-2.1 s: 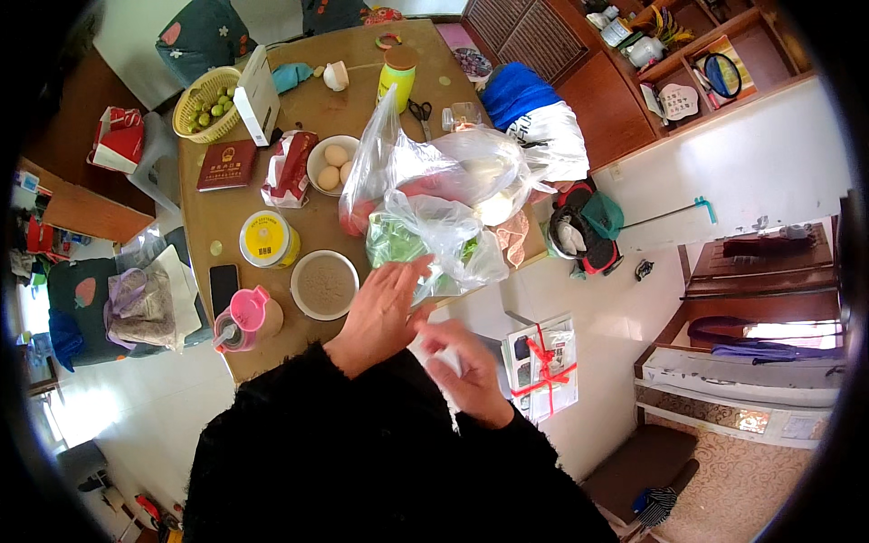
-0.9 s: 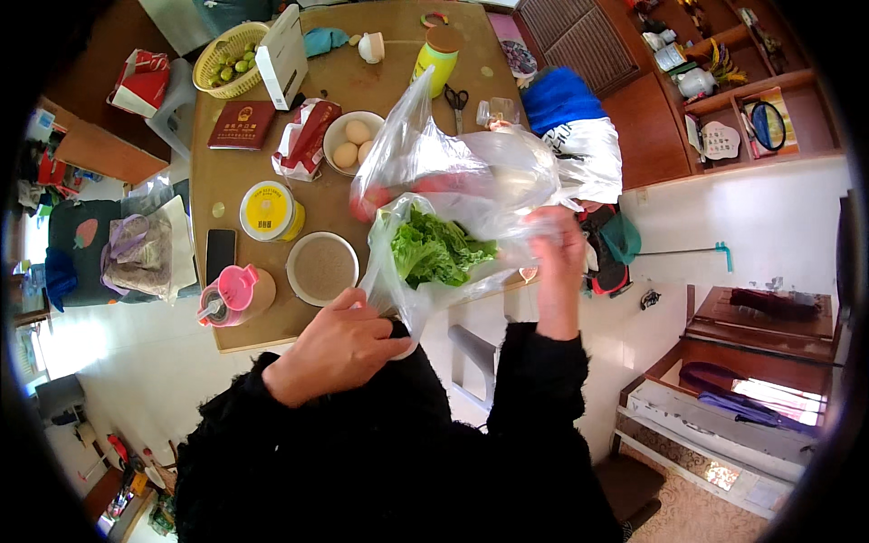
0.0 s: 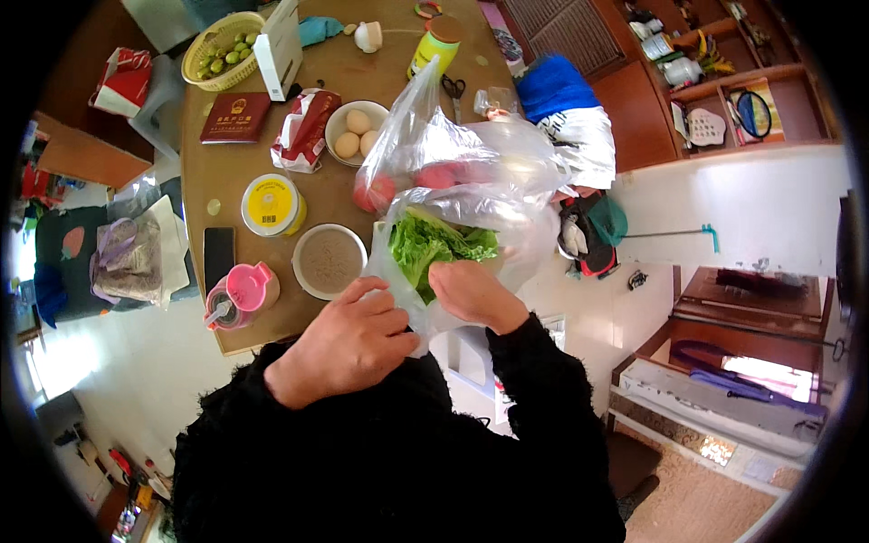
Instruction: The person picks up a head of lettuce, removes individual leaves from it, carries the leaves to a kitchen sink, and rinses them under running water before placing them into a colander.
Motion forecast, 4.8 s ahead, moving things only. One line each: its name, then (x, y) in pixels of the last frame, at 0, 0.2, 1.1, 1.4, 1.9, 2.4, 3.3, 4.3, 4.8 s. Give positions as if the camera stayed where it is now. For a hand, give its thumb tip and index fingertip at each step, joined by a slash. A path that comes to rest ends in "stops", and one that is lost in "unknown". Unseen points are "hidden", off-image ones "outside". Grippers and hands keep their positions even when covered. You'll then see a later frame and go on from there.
translucent plastic lettuce bag: (462, 251) (449, 250) (482, 254) (483, 259) (463, 255) (473, 255) (428, 268) (401, 272) (408, 269)
pale green lettuce head: (459, 251) (439, 251) (435, 254) (430, 250) (477, 219) (452, 220) (507, 249) (541, 257) (537, 252)
left hand: (400, 349)/(398, 347) (442, 353)/(454, 346) (441, 326)/(461, 318) (417, 317)/(437, 310) (394, 322)/(392, 323) (423, 275)/(448, 238) (382, 284)/(388, 282) (383, 246)/(379, 238) (388, 234)/(377, 235)
right hand: (431, 283)/(440, 282) (426, 295)/(431, 290) (401, 297)/(399, 280) (439, 269)/(439, 258) (496, 227)/(494, 214) (454, 238)/(455, 225) (555, 242)/(528, 222) (594, 268)/(566, 239) (588, 261)/(560, 234)

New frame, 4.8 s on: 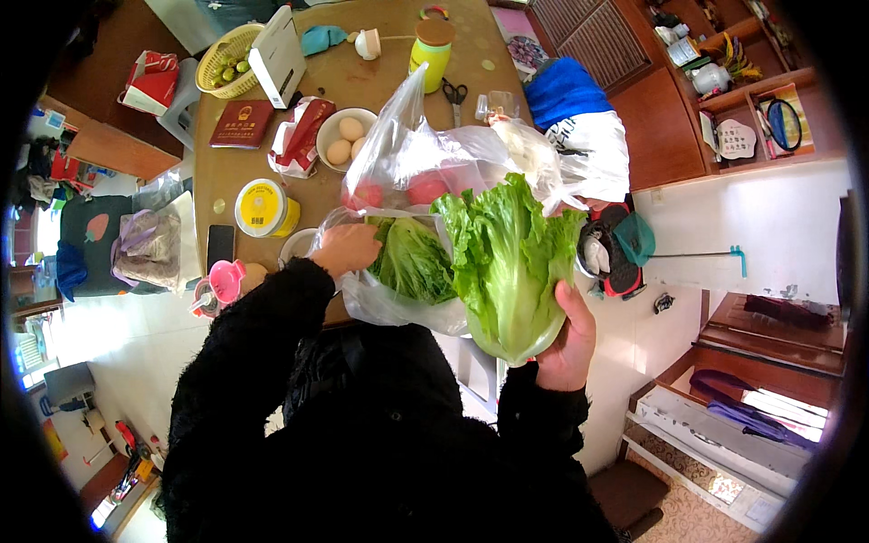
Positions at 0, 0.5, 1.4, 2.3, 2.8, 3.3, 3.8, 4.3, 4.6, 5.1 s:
translucent plastic lettuce bag: (396, 278) (393, 274) (394, 271) (414, 272) (406, 278) stops
pale green lettuce head: (511, 269) (538, 272) (453, 255) (480, 234) stops
leafy green lettuce head: (411, 258) (411, 258) (396, 247) (417, 251) (405, 251) (405, 250) (415, 255) (420, 268) (435, 245) (433, 234)
left hand: (379, 241)/(370, 242) (381, 228)/(383, 222) (380, 230)/(378, 205) (415, 235)/(381, 213) (410, 235)/(386, 196) (405, 214)/(384, 183) (407, 189)/(386, 175) (402, 206)/(390, 189) (396, 230)/(389, 195) (368, 256)/(390, 204)
right hand: (564, 282)/(539, 249) (578, 281)/(552, 247) (457, 263)/(460, 248) (500, 247)/(507, 241) (418, 246)/(427, 225) (396, 243)/(428, 220) (406, 259)/(431, 223) (418, 269)/(436, 249) (455, 231)/(469, 222) (501, 224)/(497, 209)

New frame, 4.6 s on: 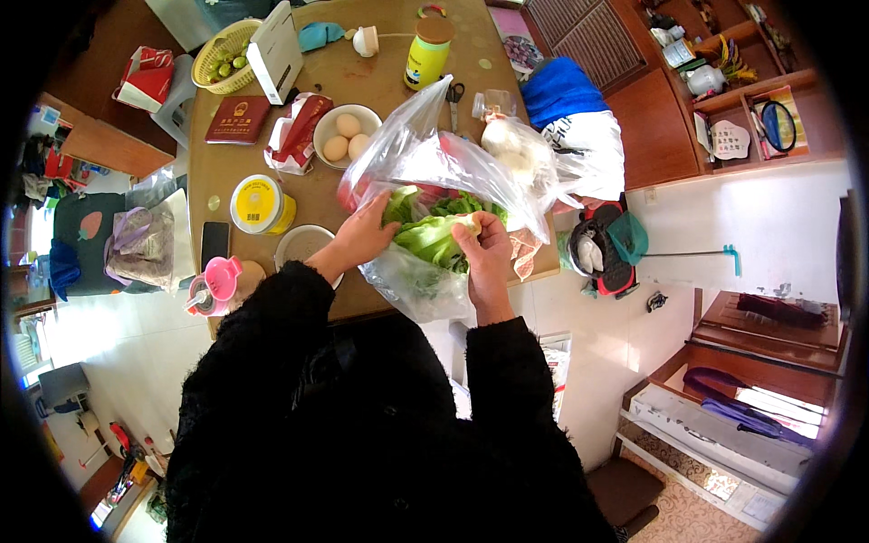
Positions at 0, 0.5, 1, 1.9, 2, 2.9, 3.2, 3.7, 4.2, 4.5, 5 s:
translucent plastic lettuce bag: (411, 278) (405, 280) (402, 267) (397, 240) stops
leafy green lettuce head: (432, 242) (429, 231) (489, 199) (535, 343) (521, 339) (473, 328) (475, 332) (546, 380) (488, 305) (477, 299) (458, 299)
bunch of lettuce leaves: hidden hidden hidden hidden hidden hidden hidden (365, 276) (418, 271) (414, 261) (392, 258)
left hand: (393, 227)/(386, 192) (365, 253)/(387, 200) (360, 234)/(380, 201) (475, 263)/(481, 271) (477, 312)/(479, 299) (444, 307)/(442, 290) (434, 307)/(437, 295) (394, 267)/(392, 269) (445, 258)/(455, 253) (446, 301)/(446, 255) (405, 291)/(427, 248)
right hand: (454, 227)/(467, 219) (499, 220)/(495, 205) (584, 216)/(555, 187) (605, 244)/(586, 248) (585, 236)/(554, 238) (518, 311)/(516, 266) (522, 317)/(511, 268) (570, 353)/(534, 304) (548, 267)/(518, 245) (518, 264)/(494, 246) (519, 256)/(493, 259)

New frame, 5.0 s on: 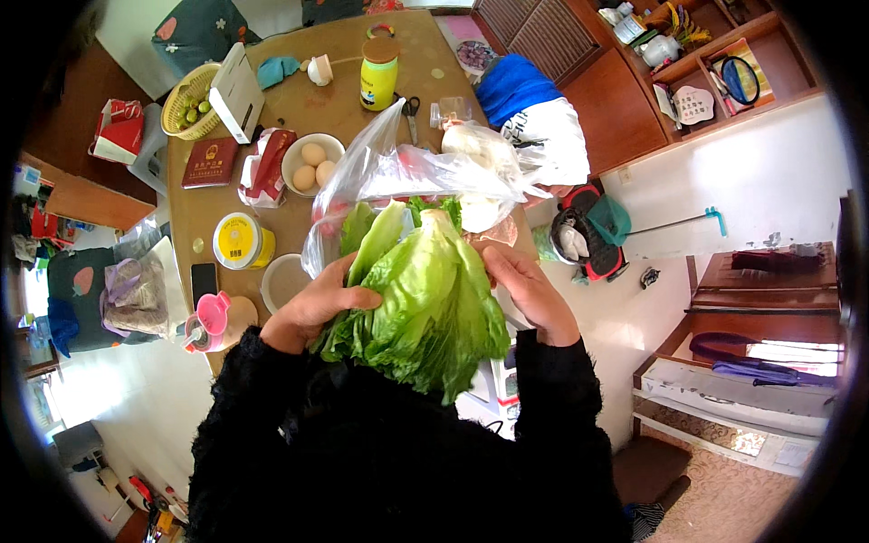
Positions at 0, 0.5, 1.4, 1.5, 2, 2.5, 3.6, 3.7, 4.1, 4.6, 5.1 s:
leafy green lettuce head: (432, 301) (368, 301) (426, 312) (420, 311) (434, 308) (442, 308) (436, 332) (437, 332) (439, 329) (450, 322) (427, 322)
bunch of lettuce leaves: (364, 271) (360, 260) (353, 241) (371, 256) (383, 288) (399, 286) (393, 297) (393, 297) (390, 328) (389, 328) (354, 302)
left hand: (379, 300)/(397, 258) (353, 298)/(386, 286) (346, 247)/(363, 219) (377, 263)/(384, 236) (414, 303)/(394, 260) (412, 299)/(402, 267) (428, 308)/(409, 271) (429, 305)/(414, 287) (436, 317)/(429, 287) (420, 312)/(432, 281) (388, 286)/(406, 287)
right hand: (484, 251)/(461, 258) (461, 266)/(421, 233) (474, 262)/(443, 254) (460, 265)/(438, 255) (434, 284)/(437, 259) (434, 302)/(445, 263) (455, 278)/(429, 287) (458, 274)/(432, 283) (456, 281)/(436, 277) (454, 307)/(429, 283) (457, 317)/(431, 269)

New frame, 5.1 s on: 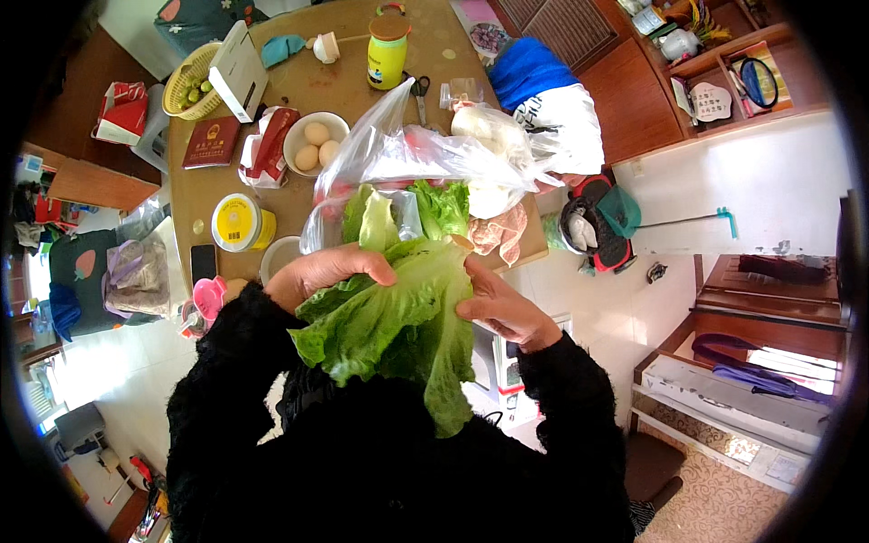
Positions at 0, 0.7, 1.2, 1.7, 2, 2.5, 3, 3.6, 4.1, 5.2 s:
leafy green lettuce head: (428, 315) (492, 326) (509, 298) (512, 291) (499, 299) (460, 308) (470, 315) (472, 317) (505, 346) (477, 346)
bunch of lettuce leaves: (353, 292) (325, 272) (346, 278) (321, 296) (349, 308) (385, 320) (378, 319) (381, 309) (319, 301) (384, 309)
left hand: (388, 277)/(408, 276) (316, 232)/(374, 205) (344, 222)/(370, 228) (293, 240)/(337, 236) (337, 265)/(374, 262) (421, 303)/(423, 259) (410, 302)/(413, 264) (413, 293)/(417, 262) (341, 297)/(350, 253) (407, 310)/(409, 283)
right hand: (460, 312)/(435, 258) (528, 313)/(471, 278) (563, 269)/(510, 237) (570, 286)/(517, 238) (546, 309)/(498, 250) (450, 309)/(447, 251) (469, 304)/(458, 255) (483, 286)/(449, 267) (486, 356)/(467, 296) (456, 359)/(441, 292)

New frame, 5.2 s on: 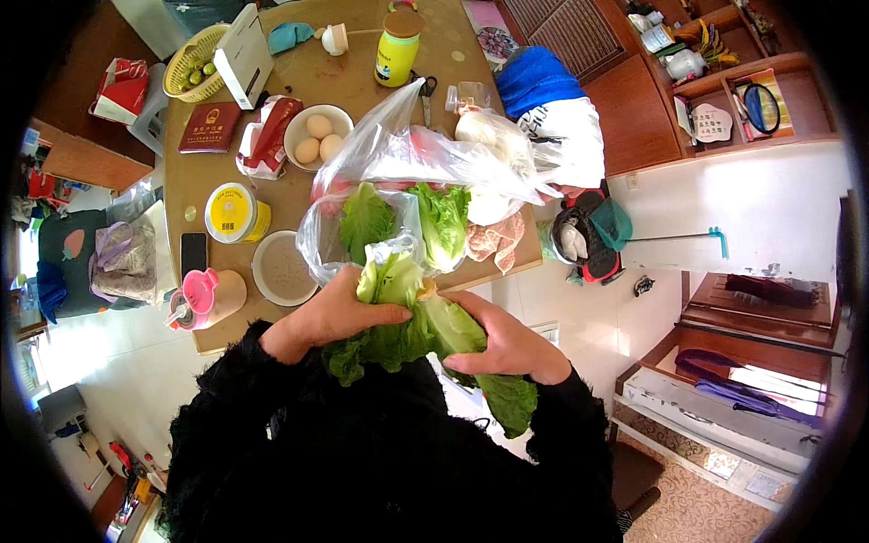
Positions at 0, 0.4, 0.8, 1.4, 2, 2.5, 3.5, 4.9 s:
translucent plastic lettuce bag: (360, 233) (360, 233) (360, 233) (360, 233) (360, 233) (360, 233) (337, 251) (336, 265)
leafy green lettuce head: (472, 353) (482, 340) (454, 292) (439, 262) (431, 262) (436, 266) (389, 289) (387, 272)
bunch of lettuce leaves: (380, 312) (346, 258) (359, 237) (364, 254) (371, 251) (377, 248) (288, 341) (274, 352)
left hand: (404, 315)/(406, 287) (360, 241)/(359, 221) (370, 213)/(364, 202) (378, 239)/(365, 221) (379, 233)/(368, 208) (382, 227)/(367, 205) (257, 317)/(287, 294) (221, 357)/(248, 341)
right hand: (451, 366)/(439, 297) (463, 346)/(462, 280) (473, 273)/(430, 247) (463, 227)/(423, 215) (459, 224)/(421, 217) (456, 236)/(430, 232) (373, 264)/(361, 260) (387, 231)/(388, 231)

